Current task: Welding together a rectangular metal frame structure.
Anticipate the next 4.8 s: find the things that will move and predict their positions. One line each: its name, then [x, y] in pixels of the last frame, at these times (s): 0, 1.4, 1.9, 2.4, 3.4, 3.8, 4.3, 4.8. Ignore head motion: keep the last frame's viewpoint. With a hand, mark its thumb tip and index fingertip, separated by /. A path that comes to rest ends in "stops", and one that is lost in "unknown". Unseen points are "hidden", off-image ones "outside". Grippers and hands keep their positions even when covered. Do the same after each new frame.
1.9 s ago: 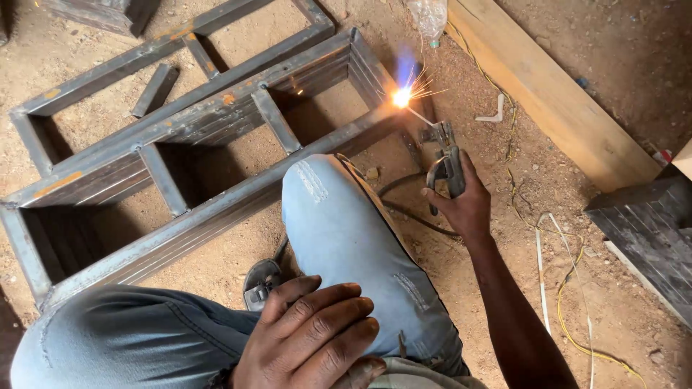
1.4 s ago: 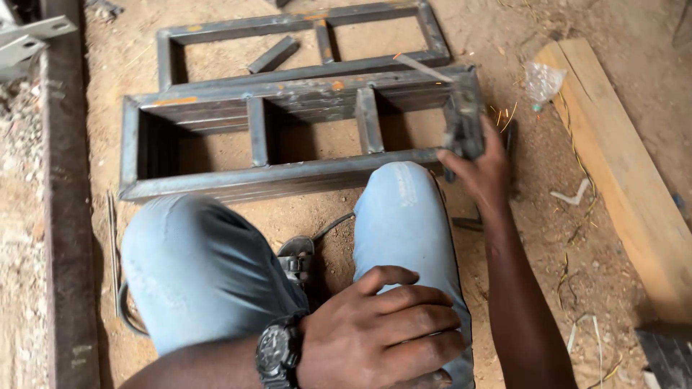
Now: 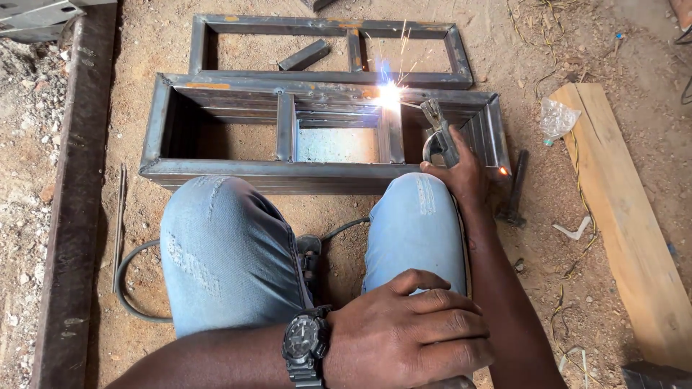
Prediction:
welding electrode holder with rod: [441, 135] [441, 137] [441, 136] [442, 137] [442, 139] [445, 139] [469, 139] hidden
left hand: [461, 385]/[480, 354] [465, 386]/[477, 358] [463, 385]/[477, 358] [463, 384]/[476, 362] [460, 388]/[486, 365] [459, 388]/[488, 365] [455, 381]/[468, 355] outside/[468, 361]
right hand: [422, 169]/[454, 126] [419, 169]/[452, 126] [422, 169]/[454, 127] [420, 171]/[454, 129] [421, 171]/[455, 131] [424, 172]/[458, 131] [444, 168]/[477, 134] unknown

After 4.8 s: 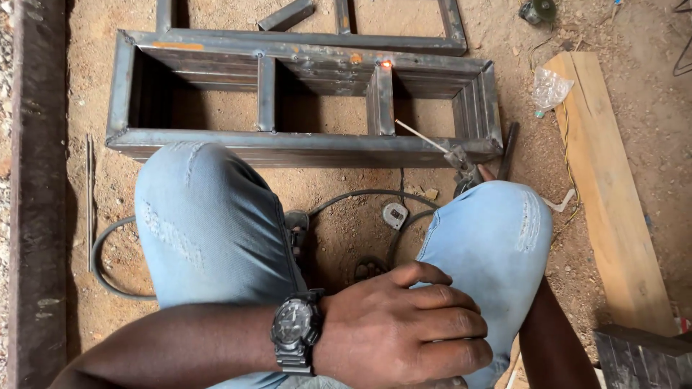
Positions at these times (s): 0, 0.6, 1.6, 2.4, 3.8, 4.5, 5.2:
left hand: [464, 385]/[474, 354] [450, 374]/[467, 337] [451, 369]/[468, 335] [456, 353]/[474, 322] [454, 365]/[471, 334] stops

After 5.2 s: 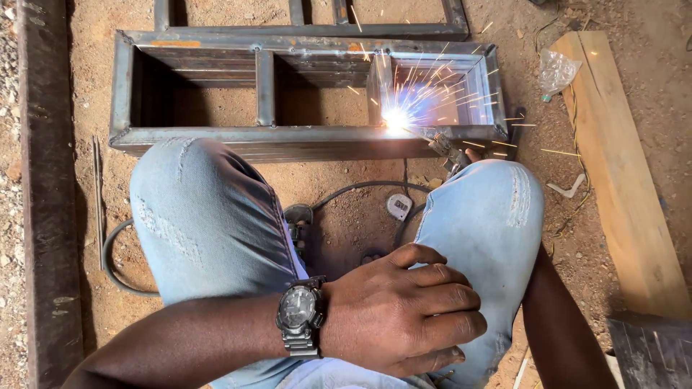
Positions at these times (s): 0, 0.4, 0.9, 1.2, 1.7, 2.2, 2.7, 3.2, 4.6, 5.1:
welding electrode holder with rod: hidden [465, 38] [330, 70] [324, 67] stops
left hand: [452, 360]/[470, 331] [452, 358]/[478, 327] [477, 317]/[495, 280] [496, 321]/[517, 282] [492, 314]/[510, 276] [492, 319]/[514, 279] [490, 317]/[513, 278] [490, 322]/[513, 279] [491, 317]/[511, 280] [485, 319]/[509, 279]

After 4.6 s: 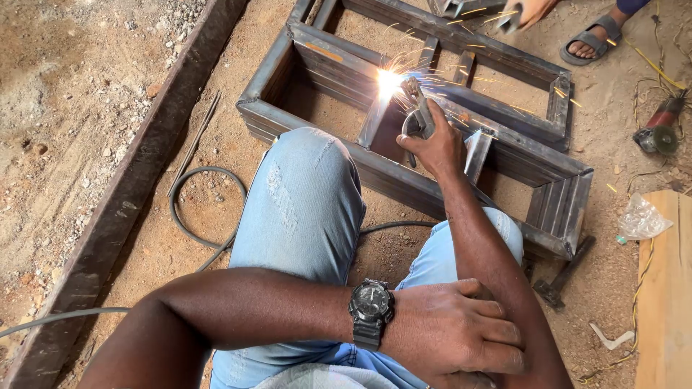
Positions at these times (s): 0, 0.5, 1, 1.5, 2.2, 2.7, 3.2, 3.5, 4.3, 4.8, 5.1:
welding electrode holder with rod: [419, 110] [418, 111] [419, 111] [421, 111] [423, 112] [423, 113] [422, 112] [423, 113] [420, 113] [412, 146] [394, 167]
right hand: [398, 142]/[430, 99] [398, 142]/[431, 99] [398, 142]/[431, 101] [400, 142]/[433, 101] [400, 142]/[435, 102] [400, 143]/[435, 104] [400, 141]/[435, 103] [401, 143]/[433, 104] [400, 140]/[433, 101] [391, 176]/[430, 132] [374, 201]/[407, 155]

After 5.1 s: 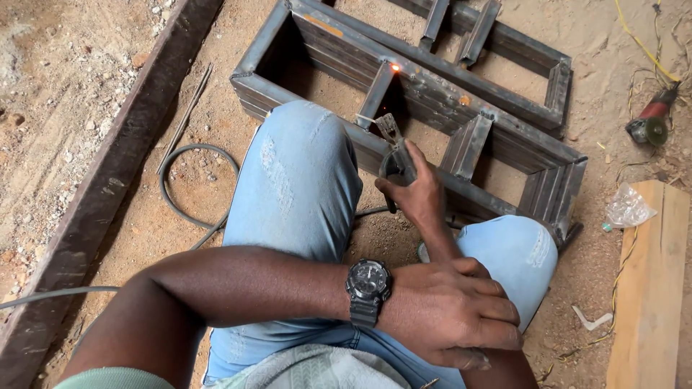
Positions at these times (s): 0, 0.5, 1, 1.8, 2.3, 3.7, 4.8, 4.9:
welding electrode holder with rod: [397, 151] [390, 159] [389, 157] [391, 159] [389, 159] [390, 165] stops
right hand: [375, 185]/[410, 140] [369, 193]/[402, 148] [374, 192]/[402, 147] [374, 197]/[402, 151] [375, 192]/[400, 148] [373, 198]/[401, 154] stops

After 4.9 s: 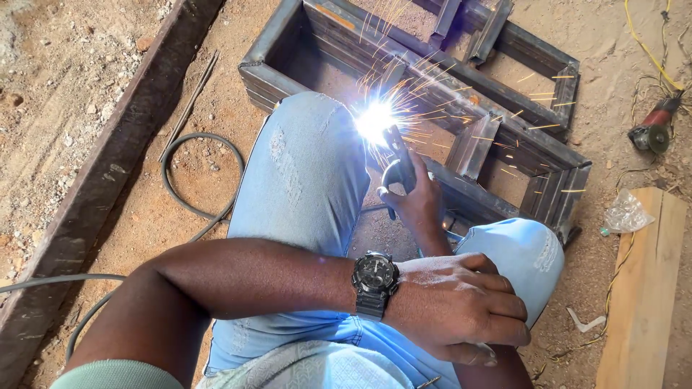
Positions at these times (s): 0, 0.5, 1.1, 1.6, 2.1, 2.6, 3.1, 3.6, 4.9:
welding electrode holder with rod: [400, 160] [400, 159] [400, 160] [401, 161] [400, 161] [407, 166] [605, 133] [590, 320] [503, 382]
left hand: [486, 365]/[522, 343] [485, 365]/[525, 342] [486, 364]/[522, 342] [485, 363]/[524, 342] [483, 365]/[524, 341] [492, 359]/[524, 343] [493, 372]/[530, 350] [527, 343]/[573, 318] [409, 185]/[423, 156]
right hand: [380, 192]/[412, 150] [381, 195]/[413, 150] [378, 192]/[413, 150] [381, 192]/[414, 148] [380, 192]/[414, 150] [384, 196]/[415, 156] [564, 140]/[628, 125] [609, 314]/[601, 311] outside/[520, 377]

